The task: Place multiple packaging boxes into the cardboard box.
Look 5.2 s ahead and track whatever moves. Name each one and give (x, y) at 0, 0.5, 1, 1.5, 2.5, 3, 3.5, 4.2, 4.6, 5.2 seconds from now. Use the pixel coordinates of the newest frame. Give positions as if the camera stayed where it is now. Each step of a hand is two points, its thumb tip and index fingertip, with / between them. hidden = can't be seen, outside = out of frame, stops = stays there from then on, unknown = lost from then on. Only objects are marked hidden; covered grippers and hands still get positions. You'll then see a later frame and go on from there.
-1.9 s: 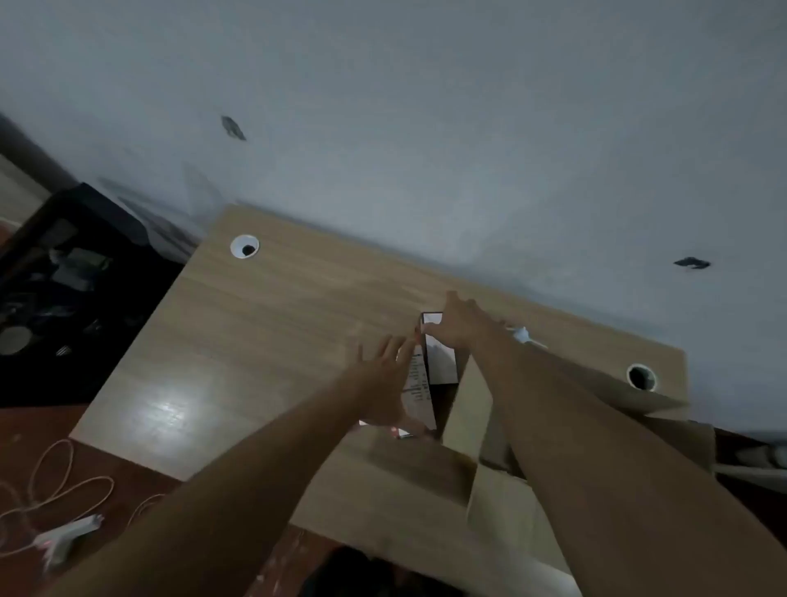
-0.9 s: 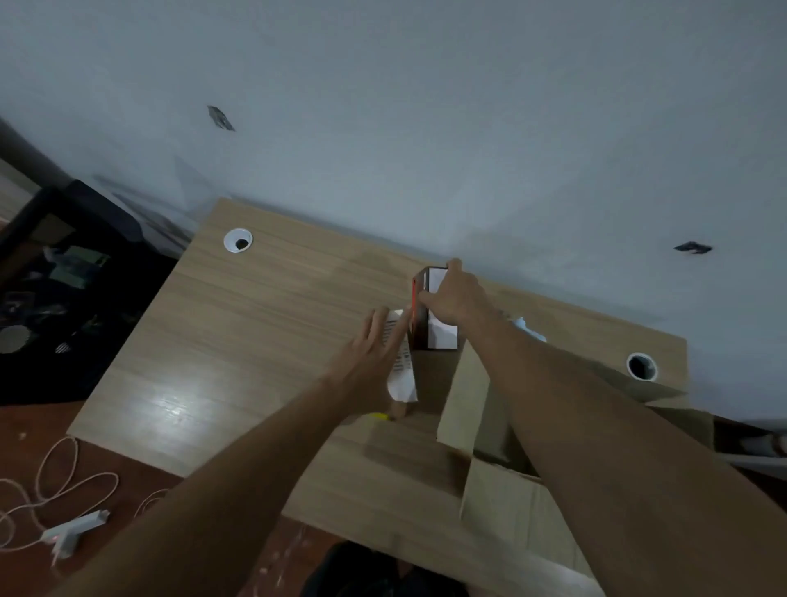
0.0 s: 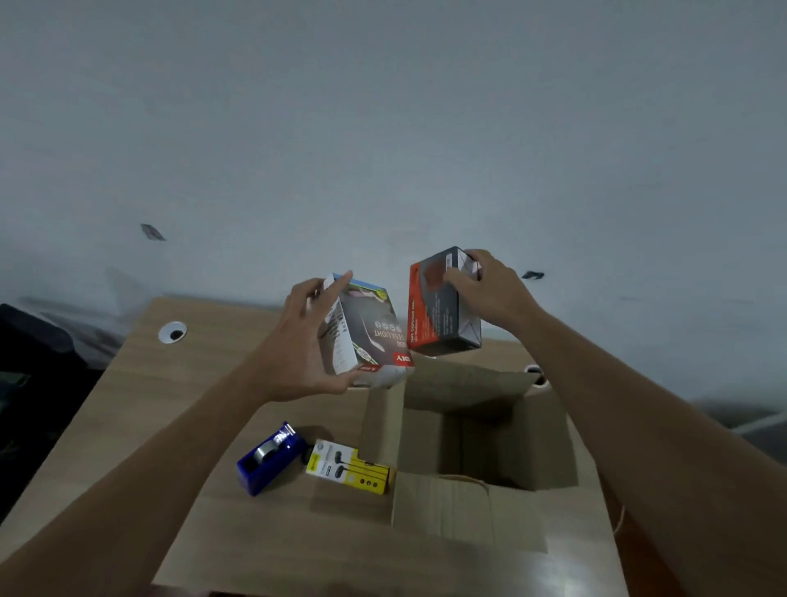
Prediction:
gray and white desk light box: (366, 335) (425, 412) (443, 433) (453, 431) (465, 403) (455, 417) (458, 430) (460, 429) (427, 419) (429, 417)
red and black product box: (444, 303) (506, 412) (497, 434) (502, 443) (495, 437) stops
left hand: (362, 376)/(345, 273) (400, 438)/(410, 367) (422, 480)/(419, 396) (434, 472)/(430, 393) (444, 449)/(445, 373) (446, 460)/(450, 389) (450, 452)/(438, 392) (423, 435)/(419, 382) (416, 440)/(414, 386) (380, 414)/(383, 393)
right hand: (447, 268)/(463, 256) (506, 366)/(500, 369) (505, 398)/(504, 413) (525, 408)/(525, 418) (540, 449)/(545, 414) (550, 457)/(542, 410) (553, 460)/(540, 411) (462, 430)/(470, 434) (412, 428)/(429, 418) (431, 420)/(429, 421)

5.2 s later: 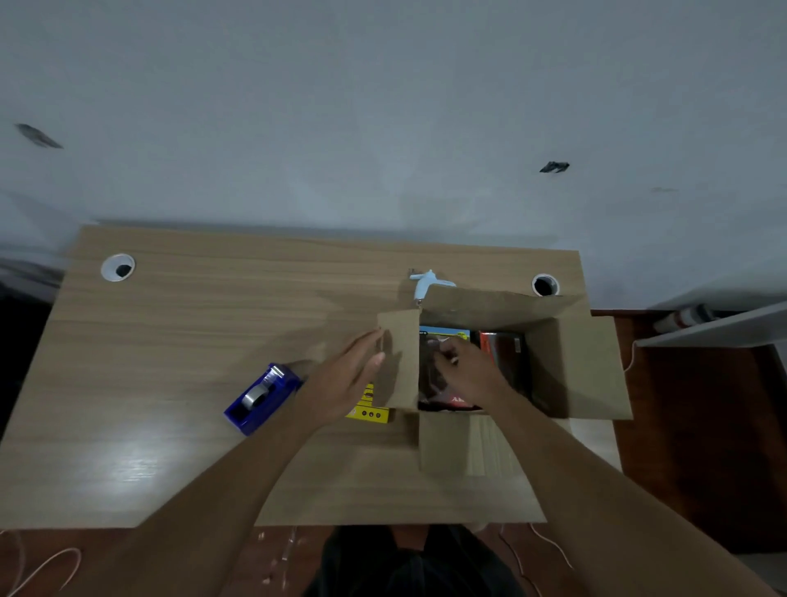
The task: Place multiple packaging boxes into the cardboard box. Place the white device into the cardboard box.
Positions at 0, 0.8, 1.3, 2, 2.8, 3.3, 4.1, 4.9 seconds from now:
gray and white desk light box: (439, 362) (364, 356) stops
yellow and white earphone box: (365, 406) (353, 395) (336, 303) (471, 386) (379, 405) (391, 410) (397, 391) (397, 391)
white device: (428, 283) (428, 283) (428, 283) (428, 283) (428, 283) (428, 283) hidden (442, 276)
yellow-brown cardboard box: (482, 377) (480, 382) (483, 380) (473, 386) (396, 393) (390, 392) (393, 382) (394, 382)
left hand: (379, 355)/(380, 329) (339, 424)/(338, 380) (330, 345)/(319, 298) (446, 398)/(445, 351) (362, 414)/(380, 356) (380, 415)/(391, 359) (337, 350)/(333, 308) (323, 350)/(333, 303)
right hand: (437, 353)/(434, 353) (543, 392)/(557, 337) (549, 385)/(560, 354) (539, 377)/(549, 364) (463, 380)/(464, 362) (458, 376)/(458, 364) (456, 297)/(462, 279) (450, 307)/(453, 278)

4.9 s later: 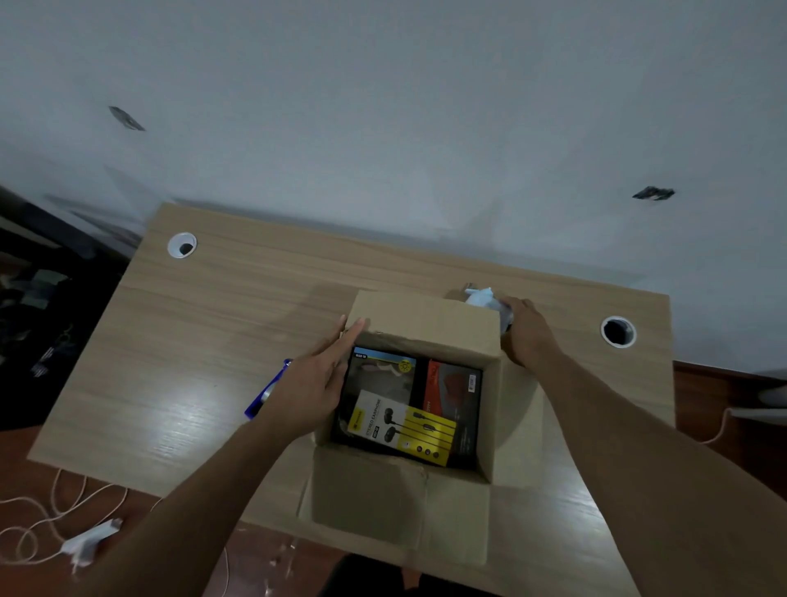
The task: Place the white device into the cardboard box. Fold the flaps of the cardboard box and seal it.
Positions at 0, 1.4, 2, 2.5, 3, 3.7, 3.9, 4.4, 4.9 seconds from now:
white device: (488, 305) (424, 408) (415, 429) (399, 432) (399, 432) (399, 432) (399, 432) hidden hidden
yellow-brown cardboard box: (411, 416) (433, 389) (427, 384) (424, 388) (428, 388) (427, 374) stops
left hand: (342, 365)/(360, 317) (363, 369)/(332, 304) (355, 388)/(290, 309) (318, 370)/(339, 361) (314, 443)/(361, 400) (363, 392)/(338, 331) (372, 332)/(340, 273) (330, 326)/(350, 350) (291, 403)/(252, 373)
right hand: (494, 338)/(504, 306) (442, 411)/(460, 359) (468, 368)/(478, 340) (543, 356)/(553, 368) (534, 337)/(504, 363) (477, 412)/(486, 366) (480, 410)/(503, 353) (475, 413)/(512, 343) (481, 410)/(496, 356)

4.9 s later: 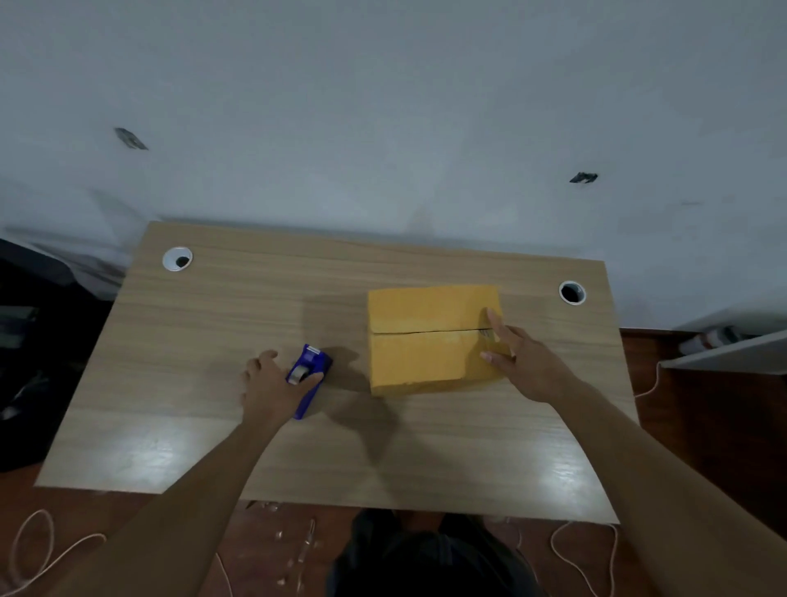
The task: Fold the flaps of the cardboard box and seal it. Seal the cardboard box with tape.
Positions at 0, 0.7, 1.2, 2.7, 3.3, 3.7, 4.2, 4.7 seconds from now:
yellow-brown cardboard box: (437, 337) (432, 340) (416, 348) stops
blue tape dispenser: (307, 377) (310, 331) (352, 355) (363, 337) (561, 315) (619, 303) (623, 308) (609, 318)
left hand: (318, 380)/(275, 361) (312, 331)/(303, 307) (345, 344)/(348, 315) (360, 350)/(349, 309) (395, 343)/(380, 310) (409, 342)/(398, 309) (410, 343)/(400, 309) (407, 346)/(395, 313)
right hand: (486, 352)/(491, 309) (480, 354)/(485, 310) (468, 346)/(476, 320) (454, 301)/(464, 310) (501, 324)/(510, 330) (488, 330)/(496, 334) (487, 329)/(487, 332) (487, 309)/(478, 315)

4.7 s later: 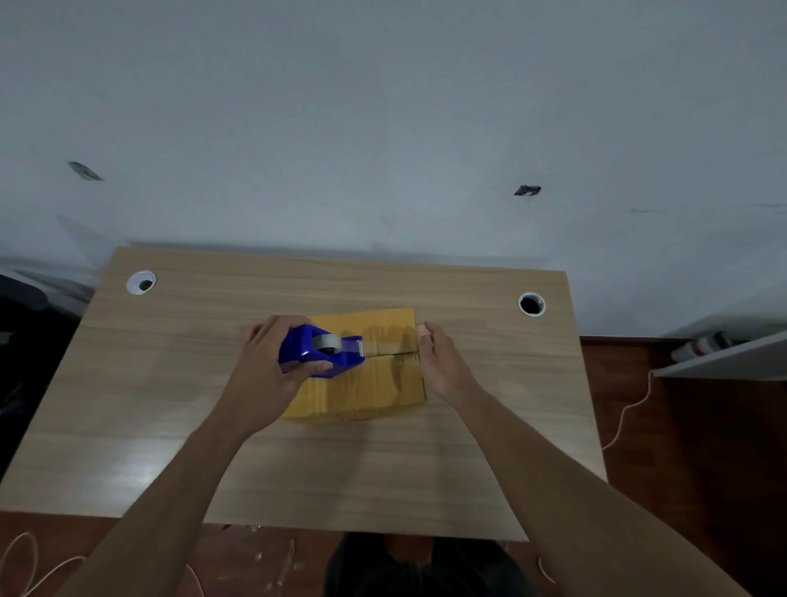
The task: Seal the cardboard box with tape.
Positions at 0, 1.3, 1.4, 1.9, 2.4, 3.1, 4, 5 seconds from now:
blue tape dispenser: (322, 351) (277, 353) (265, 354) (220, 367) (215, 375) (237, 370) (257, 366) (249, 376)
left hand: (325, 366)/(313, 333) (281, 367)/(271, 332) (268, 368)/(257, 333) (220, 380)/(208, 344) (217, 384)/(201, 354) (238, 380)/(225, 352) (257, 375)/(243, 344) (251, 383)/(236, 356)
right hand: (419, 326)/(421, 331) (401, 337)/(402, 345) (401, 336)/(403, 349) (400, 337)/(404, 348) (397, 337)/(406, 350) (409, 335)/(419, 347) (397, 342)/(421, 313) (289, 349)/(306, 314)

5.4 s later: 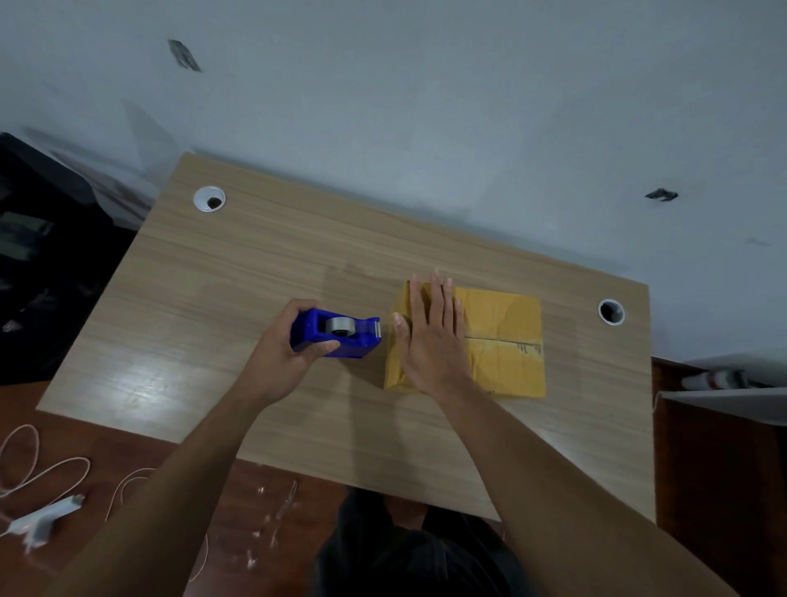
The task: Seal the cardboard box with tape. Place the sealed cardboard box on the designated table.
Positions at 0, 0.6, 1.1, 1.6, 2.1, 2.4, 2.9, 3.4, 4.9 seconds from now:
yellow-brown cardboard box: (466, 342) (466, 342) (466, 342) (466, 342) (469, 343) (474, 344) (472, 347) (490, 362) outside
left hand: (334, 344)/(325, 310) (335, 345)/(325, 316) (318, 337)/(301, 316) (338, 356)/(311, 347) (393, 312)/(382, 298) (421, 334)/(422, 307) (416, 328)/(408, 301) (438, 329)/(435, 307) outside
right hand: (404, 314)/(421, 278) (398, 316)/(421, 278) (402, 322)/(421, 280) (469, 318)/(494, 295) (532, 336)/(534, 338) (533, 336)/(528, 343) (534, 341)/(528, 347) (558, 373)/(547, 370) outside

